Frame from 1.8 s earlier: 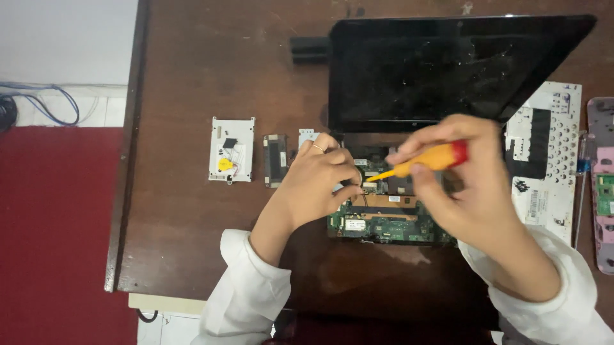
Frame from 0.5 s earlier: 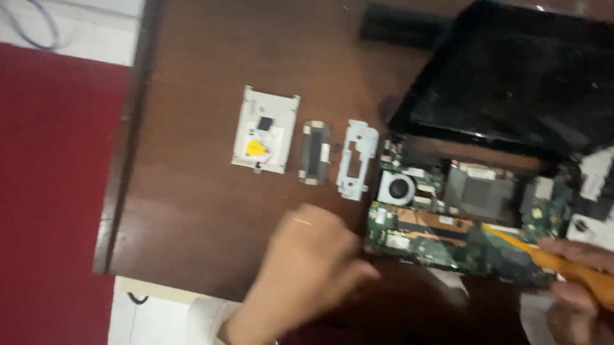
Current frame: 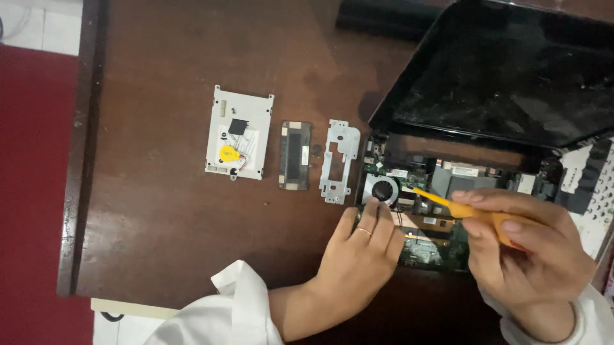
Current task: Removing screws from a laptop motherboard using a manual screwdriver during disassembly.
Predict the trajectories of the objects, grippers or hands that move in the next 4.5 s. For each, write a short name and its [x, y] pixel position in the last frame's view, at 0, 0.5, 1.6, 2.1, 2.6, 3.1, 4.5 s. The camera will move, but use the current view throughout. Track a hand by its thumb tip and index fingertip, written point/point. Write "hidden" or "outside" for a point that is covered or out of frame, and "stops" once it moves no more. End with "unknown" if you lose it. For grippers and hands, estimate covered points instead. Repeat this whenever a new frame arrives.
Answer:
yellow screwdriver with red cap: [475, 215] [431, 188] [402, 177] hidden hidden hidden [439, 196]
left hand: [390, 237]/[392, 224] [393, 229]/[390, 220] [392, 236]/[396, 216] [394, 240]/[384, 226] [399, 249]/[390, 227] [383, 224]/[373, 222] [422, 198]/[412, 169]
right hand: [471, 219]/[503, 217] [431, 184]/[450, 184] [398, 192]/[399, 184] [388, 218]/[397, 239] [408, 168]/[425, 218] [403, 196]/[405, 175] [434, 207]/[406, 174]

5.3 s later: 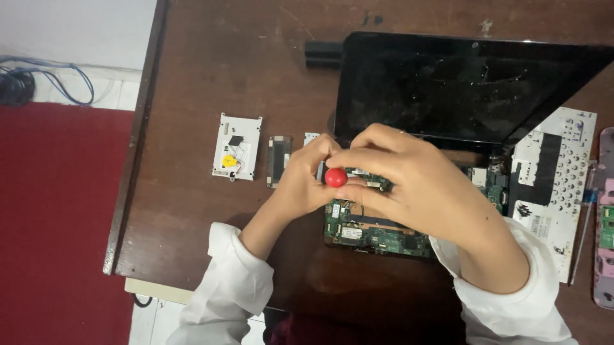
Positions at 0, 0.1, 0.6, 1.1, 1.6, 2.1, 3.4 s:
yellow screwdriver with red cap: [336, 177] [334, 180] [348, 157] [355, 159] [338, 169] [343, 170] [356, 164]
left hand: [363, 181]/[334, 171] [365, 187]/[335, 170] [351, 172]/[354, 162] [341, 165]/[355, 163] [351, 180]/[346, 168] [364, 178]/[342, 166] [355, 178]/[356, 157]
right hand: [341, 192]/[328, 172] [343, 201]/[330, 177] [351, 162]/[341, 150] [353, 165]/[335, 147] [339, 181]/[331, 166] [343, 181]/[326, 163] [350, 178]/[335, 148]

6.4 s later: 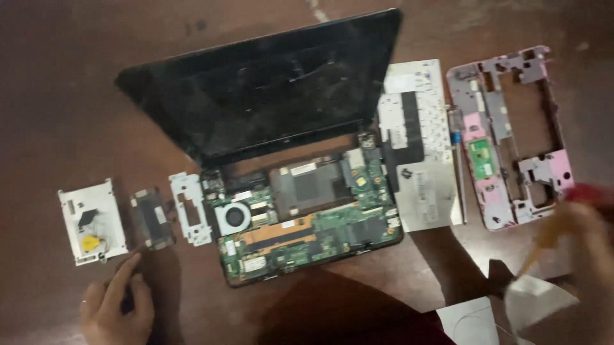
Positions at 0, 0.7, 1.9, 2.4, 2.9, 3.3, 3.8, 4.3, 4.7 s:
yellow screwdriver with red cap: [551, 233] [480, 224] [458, 225] stops
small silver cooling fan: [234, 218] [234, 218] [218, 224] [220, 245] [227, 239] [174, 297] [162, 282] [157, 266] [152, 264]
left hand: [128, 271]/[136, 258] [158, 263]/[154, 247] [222, 241]/[221, 221] [210, 255]/[220, 247] [226, 241]/[228, 231] [197, 288]/[186, 279] [178, 308]/[167, 291] [166, 304]/[156, 279] [167, 309]/[147, 281]
right hand: [550, 204]/[566, 192] [477, 183]/[482, 173] [288, 270]/[279, 265] [290, 272]/[283, 263] [291, 271]/[283, 262] [294, 271]/[286, 261] [296, 274]/[293, 260] stops

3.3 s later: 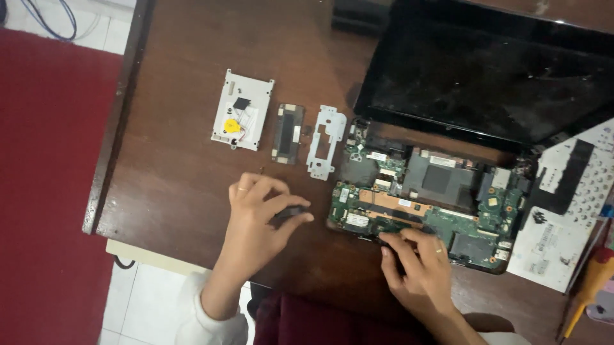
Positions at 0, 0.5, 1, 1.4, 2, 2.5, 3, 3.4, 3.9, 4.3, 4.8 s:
small silver cooling fan: [291, 214] [279, 196] [279, 180] [270, 177] [267, 175] [264, 180] stops
left hand: [315, 217]/[309, 204] [284, 225]/[284, 206] [273, 216]/[278, 191] [268, 220]/[268, 188] [273, 220]/[277, 191] [364, 215]/[365, 202] [361, 217]/[356, 210] [359, 208]/[354, 210] [364, 208]/[355, 206] [368, 204]/[362, 202] [360, 204]/[355, 208]
right hand: [388, 247]/[384, 236] [388, 251]/[387, 238] [387, 253]/[388, 239] [388, 250]/[386, 238] [394, 252]/[389, 239] [397, 252]/[391, 242] [391, 253]/[386, 242] [389, 258]/[381, 251] [389, 260]/[379, 253] [386, 258]/[380, 250] [396, 251]/[383, 233]

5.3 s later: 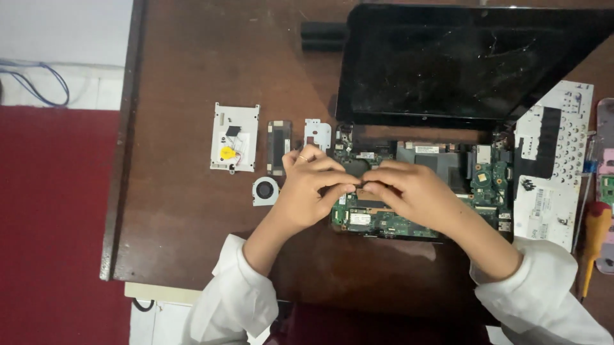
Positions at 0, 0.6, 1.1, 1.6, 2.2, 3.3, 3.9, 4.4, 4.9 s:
screwdriver with clear and blue handle: [589, 168] [589, 168] [589, 168] [589, 168] [589, 168] [592, 169] outside [485, 202] [416, 210]
left hand: [354, 184]/[356, 186] [356, 176]/[353, 179] [361, 176]/[352, 181] [363, 176]/[353, 181] [352, 186]/[348, 186] [343, 199]/[343, 186] [309, 207]/[331, 193] [323, 205]/[335, 197] [324, 213]/[332, 202]
right hand: [369, 183]/[360, 179] [371, 171]/[364, 168] [375, 171]/[366, 167] [376, 171]/[369, 168] [371, 182]/[367, 180] [594, 184]/[607, 163] outside [475, 208]/[518, 170] [409, 204]/[442, 200]

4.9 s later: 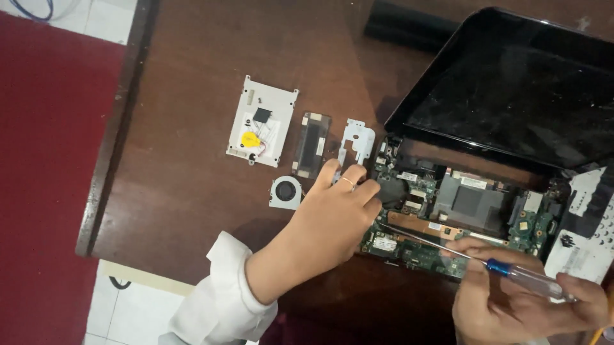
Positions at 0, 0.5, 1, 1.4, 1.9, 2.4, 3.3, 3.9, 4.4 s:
screwdriver with clear and blue handle: [497, 266] [465, 272] [475, 262] [474, 242] [491, 249] [491, 241] [484, 239] [495, 258] outside
small green circuit board: hidden hidden hidden hidden hidden [314, 246] [329, 201] [324, 199] [331, 203]
left hand: [351, 221]/[364, 211] [353, 233]/[373, 203] [345, 228]/[369, 206] [350, 218]/[372, 205] [367, 238]/[386, 211] [337, 265]/[301, 236] [339, 245]/[327, 207] [345, 246]/[326, 204] [357, 256]/[330, 212]
right hand: [476, 249]/[547, 269] [477, 282]/[508, 270] [533, 271]/[522, 258] [507, 244]/[506, 238] [539, 258]/[532, 251] [537, 248]/[526, 246] [532, 247]/[523, 245] [542, 289]/[542, 273] outside

